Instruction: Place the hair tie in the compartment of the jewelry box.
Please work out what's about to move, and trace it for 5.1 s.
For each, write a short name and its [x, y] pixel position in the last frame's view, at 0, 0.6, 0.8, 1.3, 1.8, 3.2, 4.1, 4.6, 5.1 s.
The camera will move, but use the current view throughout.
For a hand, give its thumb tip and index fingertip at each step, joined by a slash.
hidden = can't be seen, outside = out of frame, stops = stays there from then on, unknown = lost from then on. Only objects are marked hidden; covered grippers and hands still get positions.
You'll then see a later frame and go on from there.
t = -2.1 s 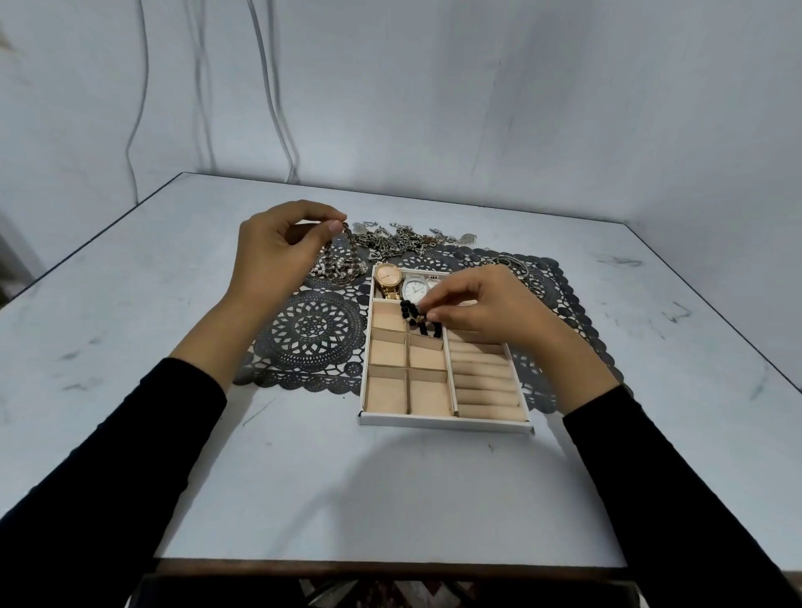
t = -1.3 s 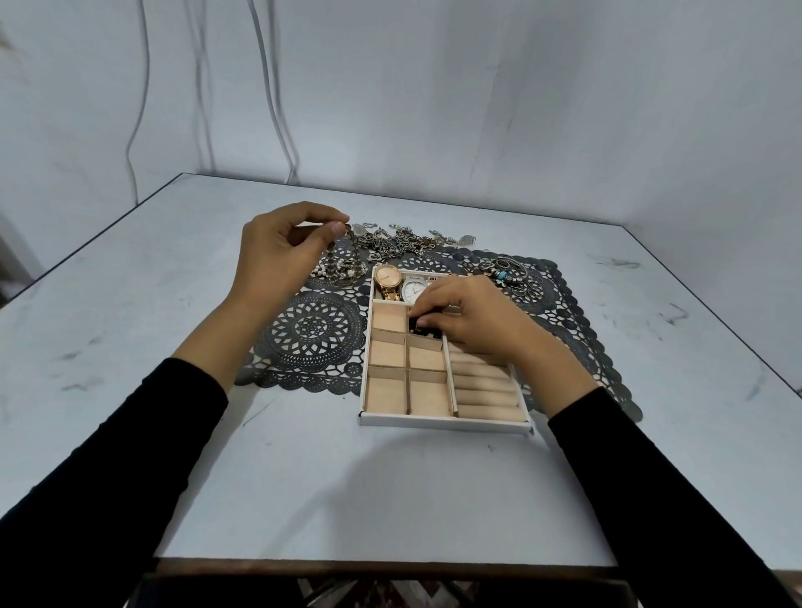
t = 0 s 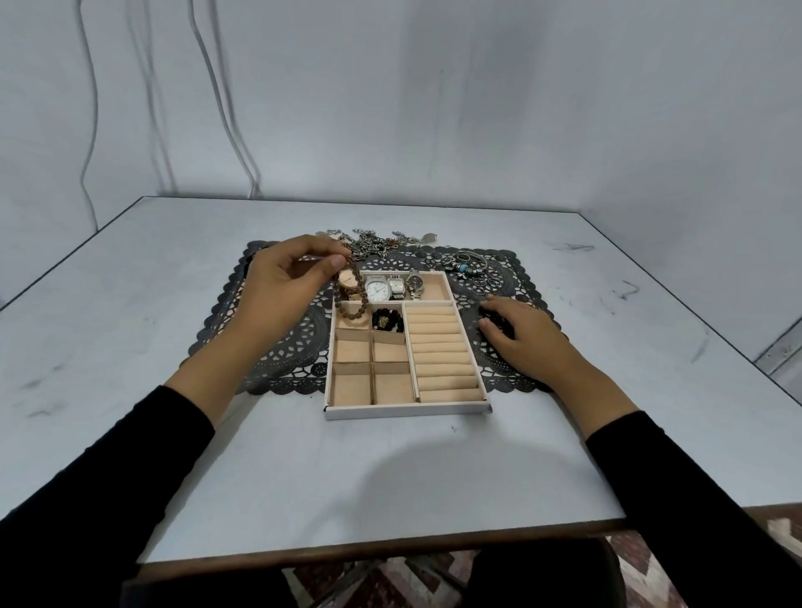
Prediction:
brown beaded hair tie: [352, 291] [359, 308] [362, 311] [370, 317] [368, 316] [367, 318] [360, 323] stops
left hand: [340, 259]/[346, 251] [356, 289]/[363, 279] [355, 296]/[363, 284] [362, 317]/[367, 306] [350, 314]/[354, 303] [376, 320]/[386, 307] [360, 314]/[371, 312] [355, 318]/[366, 301] [360, 317]/[369, 295]

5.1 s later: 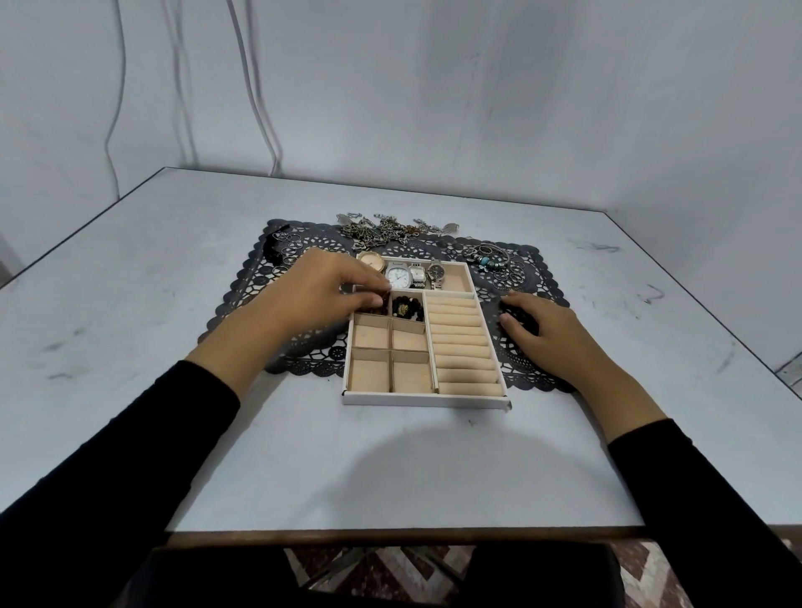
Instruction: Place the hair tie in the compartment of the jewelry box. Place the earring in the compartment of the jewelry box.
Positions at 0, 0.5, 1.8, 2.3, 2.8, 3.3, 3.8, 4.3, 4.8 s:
silver fan-shaped earring: [451, 228] [451, 228] [451, 228] [451, 228] [446, 229] [454, 221] [463, 224] [466, 246] [418, 310]
silver fan-shaped earring: [343, 219] [343, 219] [343, 219] [343, 219] [347, 221] [343, 203] [334, 209] [343, 238] [337, 240]
left hand: [381, 303]/[390, 281] [378, 306]/[387, 289] [333, 232]/[334, 217] [349, 210]/[348, 208] [347, 217]/[349, 215] [333, 202]/[341, 197] [327, 211]/[331, 202] [332, 239]/[335, 229] [324, 241]/[327, 226]
right hand: [503, 317]/[501, 297] [503, 317]/[501, 297] [478, 236]/[477, 225] [453, 221]/[452, 214] [449, 227]/[448, 223] [460, 216]/[458, 211] [470, 219]/[469, 215] [480, 245]/[478, 235] [431, 306]/[425, 293]

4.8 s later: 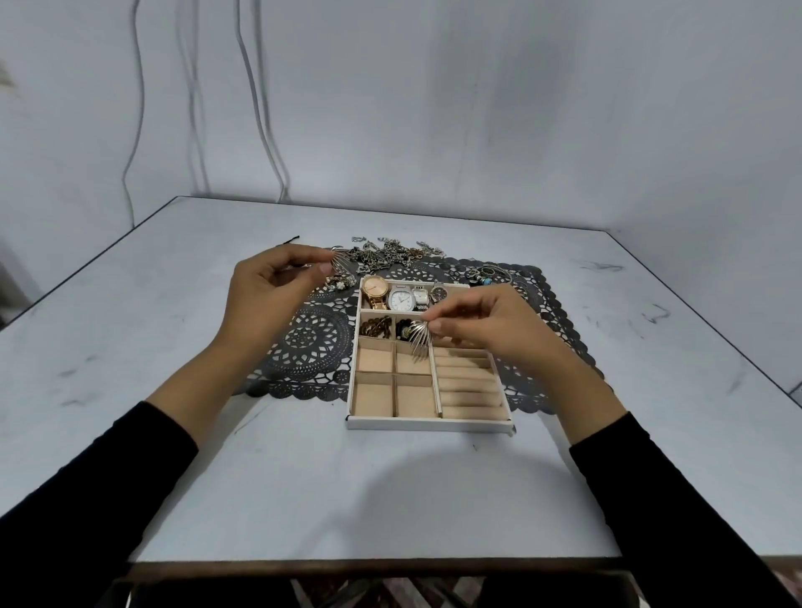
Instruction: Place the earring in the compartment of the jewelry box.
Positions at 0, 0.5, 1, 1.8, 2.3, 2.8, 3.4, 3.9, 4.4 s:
silver fan-shaped earring: [421, 333] [413, 360] stops
silver fan-shaped earring: [341, 266] [348, 270] [349, 271] [364, 288] [378, 330] [376, 356] [376, 359] stops
left hand: [328, 268]/[331, 253] [335, 273]/[338, 257] [336, 273]/[339, 258] [349, 287]/[354, 273] [366, 327]/[376, 319] [369, 354]/[380, 351] [377, 353]/[381, 348] [365, 324]/[376, 319] [344, 256]/[354, 249]
right hand: [434, 330]/[427, 317] [419, 350]/[408, 347] [412, 352]/[401, 345] [499, 320]/[496, 305] [498, 332]/[495, 316] [498, 333]/[495, 317] [498, 332]/[495, 316] [500, 328]/[496, 315] [487, 268]/[483, 261]

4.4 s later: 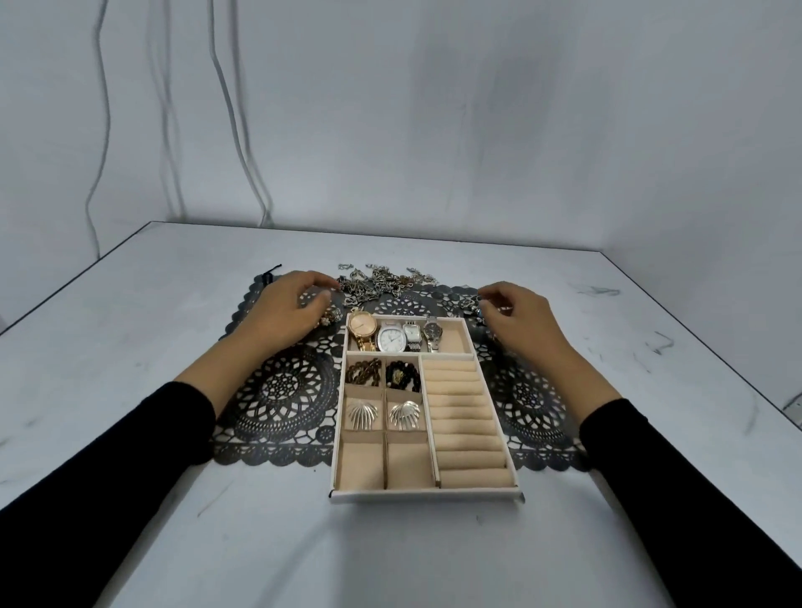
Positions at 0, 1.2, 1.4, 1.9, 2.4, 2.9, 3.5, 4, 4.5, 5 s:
pearl link bracelet: hidden [383, 268] [383, 271] [381, 261] [381, 240] [378, 226] [359, 223] [361, 241] [345, 283] [341, 287]
thin silver chain: hidden [415, 274] [414, 274] [419, 259] [422, 240] [418, 220] [423, 204] [426, 229] [419, 299] [414, 344]
left hand: [328, 290]/[339, 282] [377, 266]/[382, 261] [376, 266]/[378, 266] [374, 248]/[377, 248] [380, 218]/[385, 217] [375, 205]/[381, 201] [356, 192]/[362, 187] [357, 205]/[364, 198] [337, 250]/[347, 242] [335, 257]/[339, 249]
right hand: [483, 301]/[479, 292] [419, 269]/[406, 270] [421, 268]/[409, 267] [422, 248]/[416, 243] [430, 224]/[419, 219] [427, 204]/[418, 199] [431, 179]/[422, 167] [436, 196]/[427, 183] [427, 279]/[416, 266] [421, 329]/[409, 319]

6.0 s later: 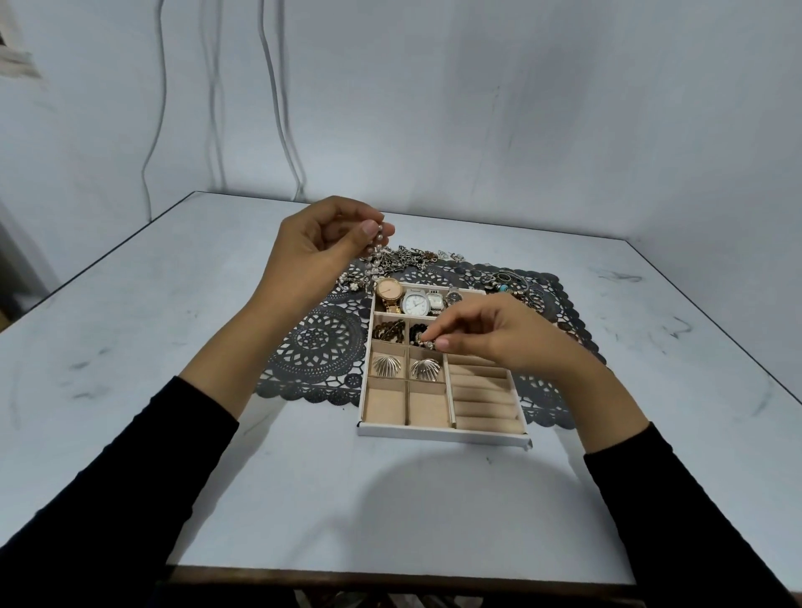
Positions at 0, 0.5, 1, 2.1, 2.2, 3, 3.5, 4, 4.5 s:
pearl link bracelet: [378, 252] [380, 256] [382, 259] [398, 314] [396, 321] [396, 349] [392, 365] [394, 371] [394, 371]
left hand: [374, 225]/[379, 218] [375, 229]/[381, 223] [379, 236]/[384, 229] [395, 288]/[404, 279] [395, 297]/[404, 288] [398, 330]/[405, 321] [377, 356]/[389, 347] [360, 311]/[372, 296] [356, 286]/[355, 261]
right hand: [439, 345]/[426, 337] [427, 356]/[416, 351] [437, 344]/[429, 333] [515, 346]/[511, 323] [514, 346]/[510, 324] [515, 345]/[511, 325] [514, 345]/[510, 325] [515, 345]/[510, 326] [504, 289]/[503, 271]

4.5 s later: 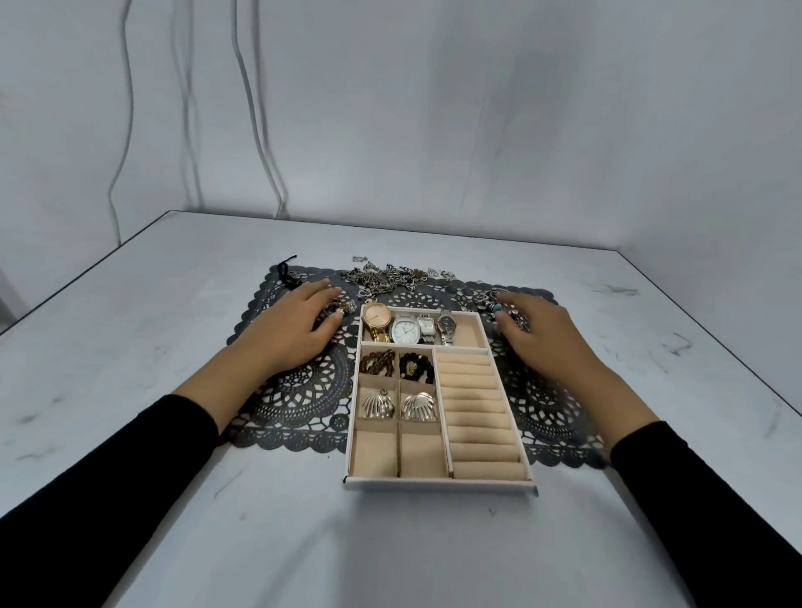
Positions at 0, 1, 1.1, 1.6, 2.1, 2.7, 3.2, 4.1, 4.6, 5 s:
small silver earring: [432, 273] [432, 273] [432, 273] [435, 274] [435, 273] [436, 259] [430, 248] [395, 261] [382, 312] [378, 332]
rose gold chain jewelry piece: [447, 276] [447, 270] [449, 270] [451, 271] [451, 272] [455, 272] [462, 249] [455, 246] [452, 322] [438, 370]
left hand: [342, 312]/[340, 284] [405, 273]/[408, 263] [418, 269]/[422, 263] [434, 264]/[434, 267] [433, 270]/[432, 270] [433, 258]/[432, 256] [426, 244]/[425, 244] [391, 259]/[390, 256] [375, 312]/[376, 307] [369, 335]/[370, 325]
right hand: [498, 312]/[497, 292] [453, 274]/[447, 273] [458, 274]/[449, 273] [457, 270]/[451, 270] [462, 273]/[456, 272] [463, 267]/[460, 267] [470, 241]/[466, 240] [467, 229]/[460, 227] [460, 299]/[452, 294] [441, 350]/[431, 343]

